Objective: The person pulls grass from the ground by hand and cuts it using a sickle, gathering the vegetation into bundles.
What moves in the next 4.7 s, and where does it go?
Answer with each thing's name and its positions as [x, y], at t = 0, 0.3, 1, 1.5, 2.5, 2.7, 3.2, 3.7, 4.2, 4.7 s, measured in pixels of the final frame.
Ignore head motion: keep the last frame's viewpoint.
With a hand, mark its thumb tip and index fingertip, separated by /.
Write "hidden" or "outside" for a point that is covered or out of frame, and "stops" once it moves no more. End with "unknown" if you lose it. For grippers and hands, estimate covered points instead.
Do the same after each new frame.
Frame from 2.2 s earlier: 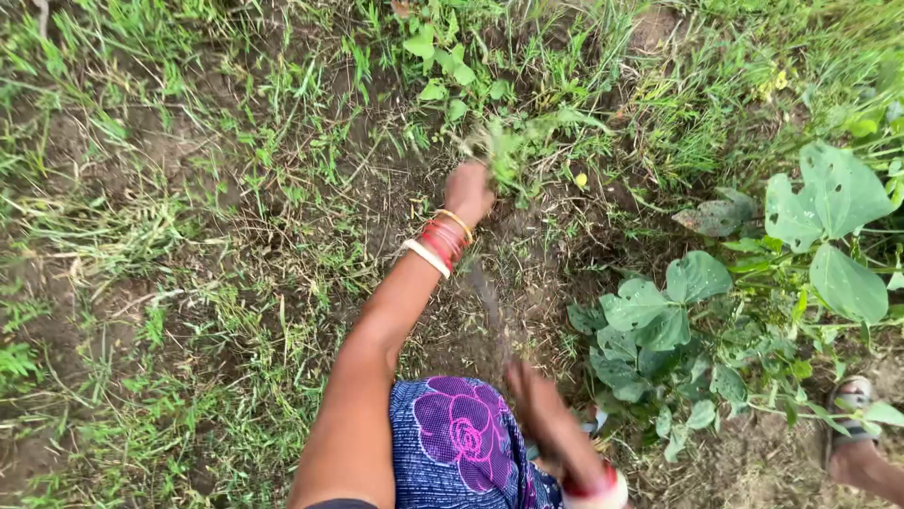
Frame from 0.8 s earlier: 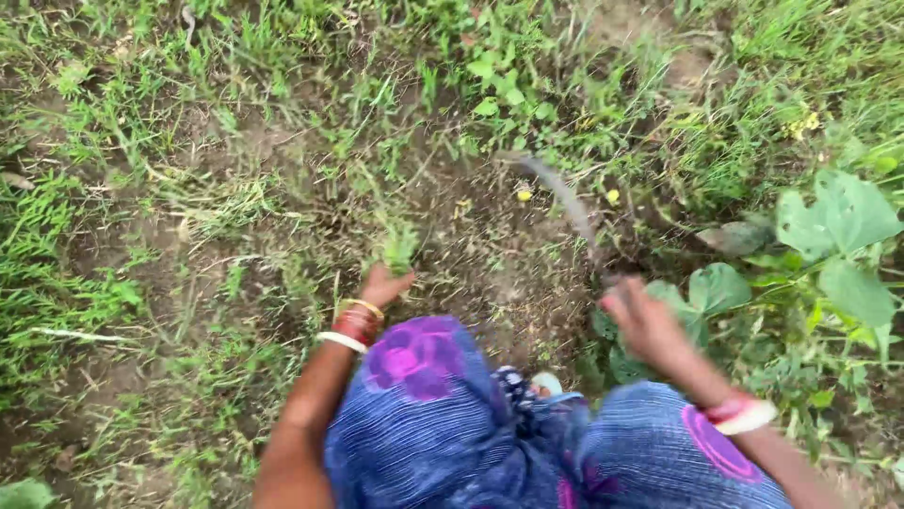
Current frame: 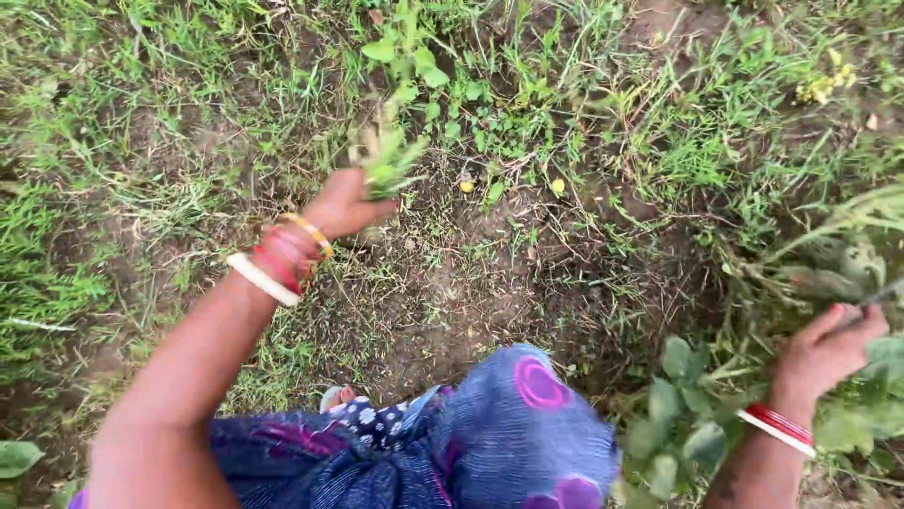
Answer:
curved metal sickle: [884, 294] [867, 302] [759, 149] [582, 266] [604, 268] [586, 247] [558, 207] [561, 226] [595, 295] [620, 271]
bundle of green grass and weeds: [387, 164] [469, 166] [419, 189] [461, 172] [478, 184] [491, 173] [544, 143] [543, 139] [440, 106] [553, 168]
left hand: [394, 208]/[391, 182] [471, 213]/[458, 195] [436, 226]/[423, 221] [483, 209]/[469, 218] [496, 215]/[486, 206] [512, 208]/[506, 198] [554, 180]/[529, 170] [531, 182]/[524, 174] [471, 128]/[462, 119] [563, 215]/[535, 180]
right hand: [843, 314]/[861, 307] [836, 314]/[856, 310] [688, 234]/[696, 216] [567, 347]/[572, 334] [583, 347]/[601, 316] [565, 319]/[585, 287] [549, 257]/[562, 229] [551, 293]/[565, 259] [580, 401]/[598, 364] [590, 354]/[605, 326]

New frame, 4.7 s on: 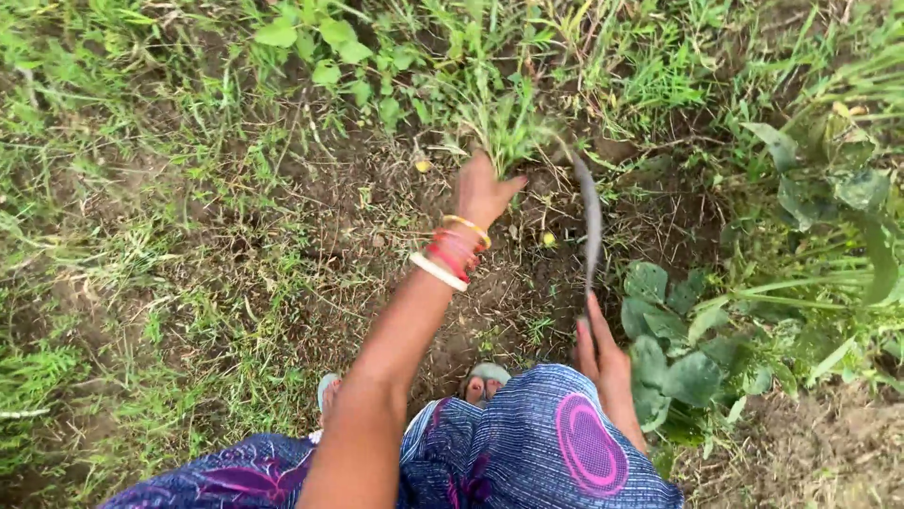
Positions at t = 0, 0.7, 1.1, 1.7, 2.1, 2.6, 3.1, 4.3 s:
curved metal sickle: [593, 233] [543, 178] [561, 255] [575, 183] [567, 157] [555, 194] [553, 260] [601, 200]
bundle of green grass and weeds: [501, 134] [536, 106] [560, 159] [518, 79] [569, 76] [564, 94] [581, 179] [645, 94]
left hand: [523, 183]/[486, 152] [518, 147]/[512, 135] [522, 201]/[520, 195] [558, 132]/[525, 100] [552, 117]/[535, 105] [525, 144]/[523, 123] [529, 206]/[529, 184] [616, 135]/[607, 106]
right hand: [578, 329]/[589, 295] [539, 249]/[548, 214] [564, 351]/[571, 312] [560, 260]/[573, 227] [556, 226]/[570, 185] [544, 275]/[558, 239] [555, 346]/[564, 306] [579, 249]/[595, 220]

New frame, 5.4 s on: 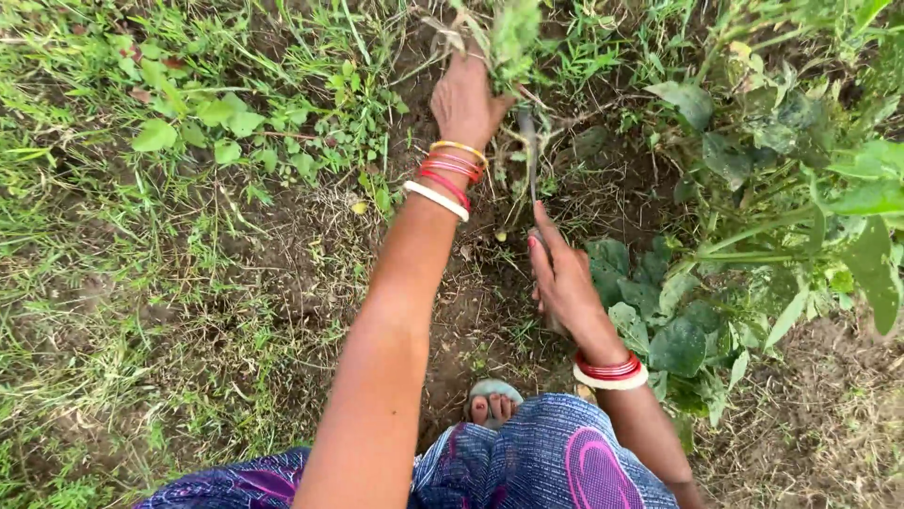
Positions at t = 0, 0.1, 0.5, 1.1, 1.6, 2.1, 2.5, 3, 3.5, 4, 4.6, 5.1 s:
curved metal sickle: [533, 163] [525, 142] [529, 265] [624, 226] [605, 237] [620, 215] [582, 269] [506, 254] [493, 242] [474, 219] [412, 195] [398, 198]
bundle of green grass and weeds: [508, 42] [514, 45] [518, 81] [332, 152] [580, 158] [609, 156] [466, 214] [265, 219] [442, 229] [249, 176] [373, 115] [367, 92]
left hand: [511, 102]/[469, 38] [493, 99]/[478, 47] [485, 129]/[485, 109] [363, 201]/[345, 187] [535, 199]/[538, 179] [575, 206]/[567, 202] [437, 258]/[438, 243] [308, 241]/[300, 260] [399, 252]/[400, 242] [291, 226]/[286, 221] [405, 156]/[377, 152] [388, 159]/[351, 131]
right hand: [530, 244]/[536, 203] [527, 219]/[530, 181] [542, 362]/[547, 325] [611, 358]/[610, 334] [586, 347]/[596, 315] [599, 303]/[598, 283] [580, 330]/[583, 312] [538, 345]/[537, 309] [529, 332]/[527, 290] [526, 300]/[517, 251] [435, 277]/[439, 242] [424, 261]/[421, 223]

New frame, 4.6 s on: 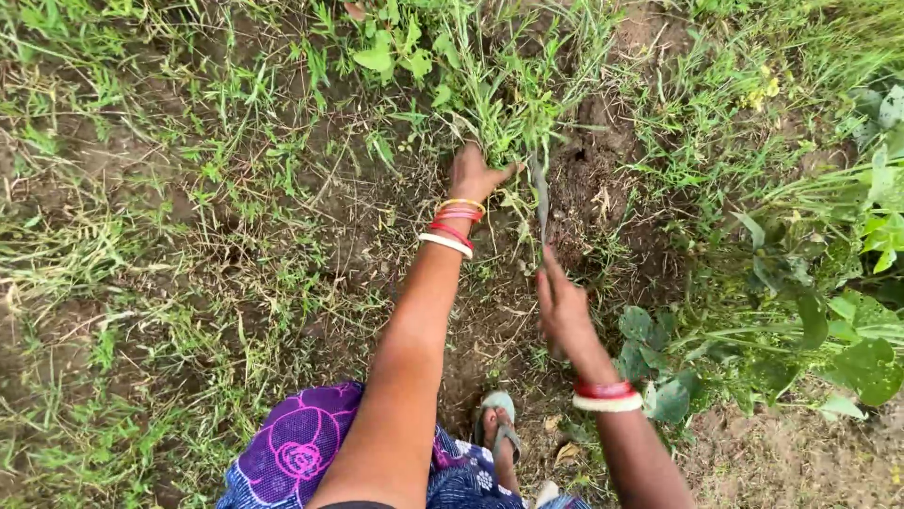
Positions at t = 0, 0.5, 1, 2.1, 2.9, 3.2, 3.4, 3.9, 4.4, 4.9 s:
curved metal sickle: [542, 205] [525, 202] [519, 206] [582, 279] [541, 169] [528, 165] [521, 163] [519, 221] [542, 228] [480, 162]
bundle of green grass and weeds: [501, 127] [516, 109] [534, 120] [329, 64] [515, 86] [547, 92] [545, 89] [543, 106] [433, 90] [454, 76]
left hand: [515, 171]/[481, 156] [500, 167]/[481, 130] [497, 163]/[495, 149] [381, 73]/[376, 78] [534, 137]/[501, 117] [502, 116]/[506, 95] [502, 99]/[505, 105] [491, 146]/[495, 144] [446, 152]/[438, 147] [473, 114]/[444, 111]
right hand: [539, 276]/[540, 250] [525, 261]/[534, 230] [515, 255]/[521, 224] [570, 357]/[580, 324] [537, 232]/[545, 203] [519, 229]/[529, 200] [515, 222]/[518, 196] [515, 292]/[521, 262] [533, 312]/[535, 284] [479, 233]/[485, 205]

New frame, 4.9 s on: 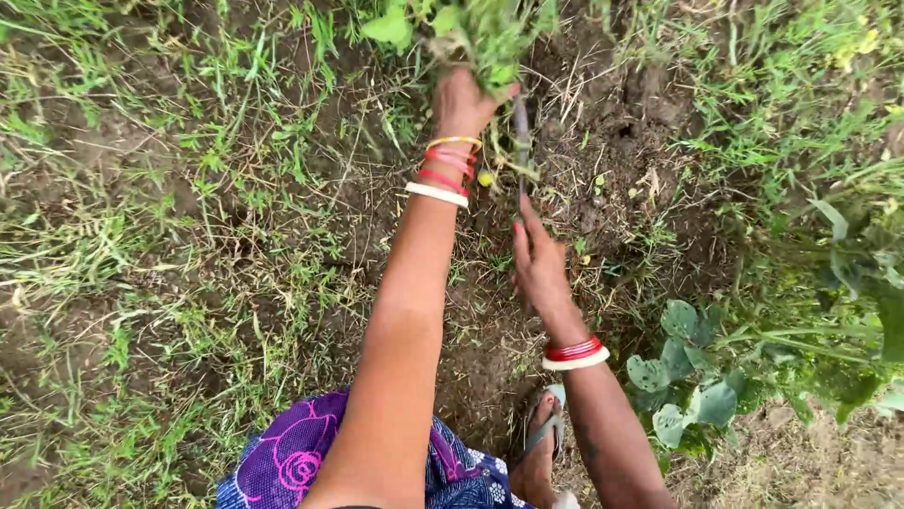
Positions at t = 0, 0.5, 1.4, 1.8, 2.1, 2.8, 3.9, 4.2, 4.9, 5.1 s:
curved metal sickle: [521, 148] [507, 164] [519, 190] [524, 129] [510, 167] [481, 225] [526, 221] [493, 214] [559, 238] [515, 229]
bundle of green grass and weeds: [489, 42] [513, 60] [459, 40] [425, 50] [476, 62] [450, 95] [465, 115] [405, 110] [452, 94] [372, 105]
left hand: [510, 88]/[477, 84] [481, 89]/[474, 74] [462, 88]/[445, 82] [449, 63]/[425, 73] [472, 86]/[452, 78] [429, 151]/[425, 137] [433, 173]/[433, 155] [437, 143]/[396, 150] [464, 136]/[442, 149] [393, 172]/[380, 174]
right hand: [518, 230]/[525, 197] [506, 244]/[512, 210] [519, 274]/[527, 236] [512, 226]/[521, 186] [512, 249]/[509, 218] [513, 309]/[509, 288] [539, 308]/[543, 274] [517, 300]/[516, 267] [567, 324]/[572, 286] [534, 315]/[532, 282]

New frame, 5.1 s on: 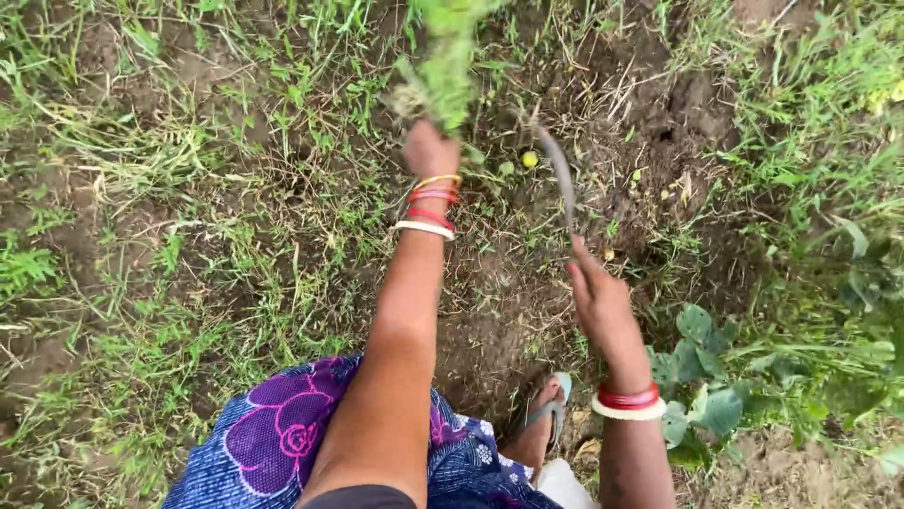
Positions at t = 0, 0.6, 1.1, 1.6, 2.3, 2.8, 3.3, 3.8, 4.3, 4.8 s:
curved metal sickle: [565, 187] [505, 152] [483, 142] [483, 163] [534, 158] [480, 129] [518, 182] [550, 153] [489, 87] [485, 122]
bundle of green grass and weeds: [445, 71] [438, 71] [468, 67] [479, 89] [409, 53] [468, 60] [489, 72] [508, 77] [447, 58] [499, 82]
left hand: [450, 137]/[438, 136] [471, 116]/[454, 116] [447, 115]/[443, 111] [456, 130]/[449, 122] [411, 104]/[405, 98] [438, 94]/[435, 86] [498, 97]/[487, 92] [501, 111]/[485, 106] [453, 54]/[433, 43] [458, 73]/[457, 69]
right hand: [572, 269]/[572, 241] [517, 219]/[518, 190] [495, 204]/[493, 176] [498, 229]/[490, 212] [536, 240]/[535, 216] [482, 196]/[487, 164] [522, 260]/[524, 225] [542, 238]/[550, 208] [484, 159]/[491, 125] [484, 194]/[489, 162]

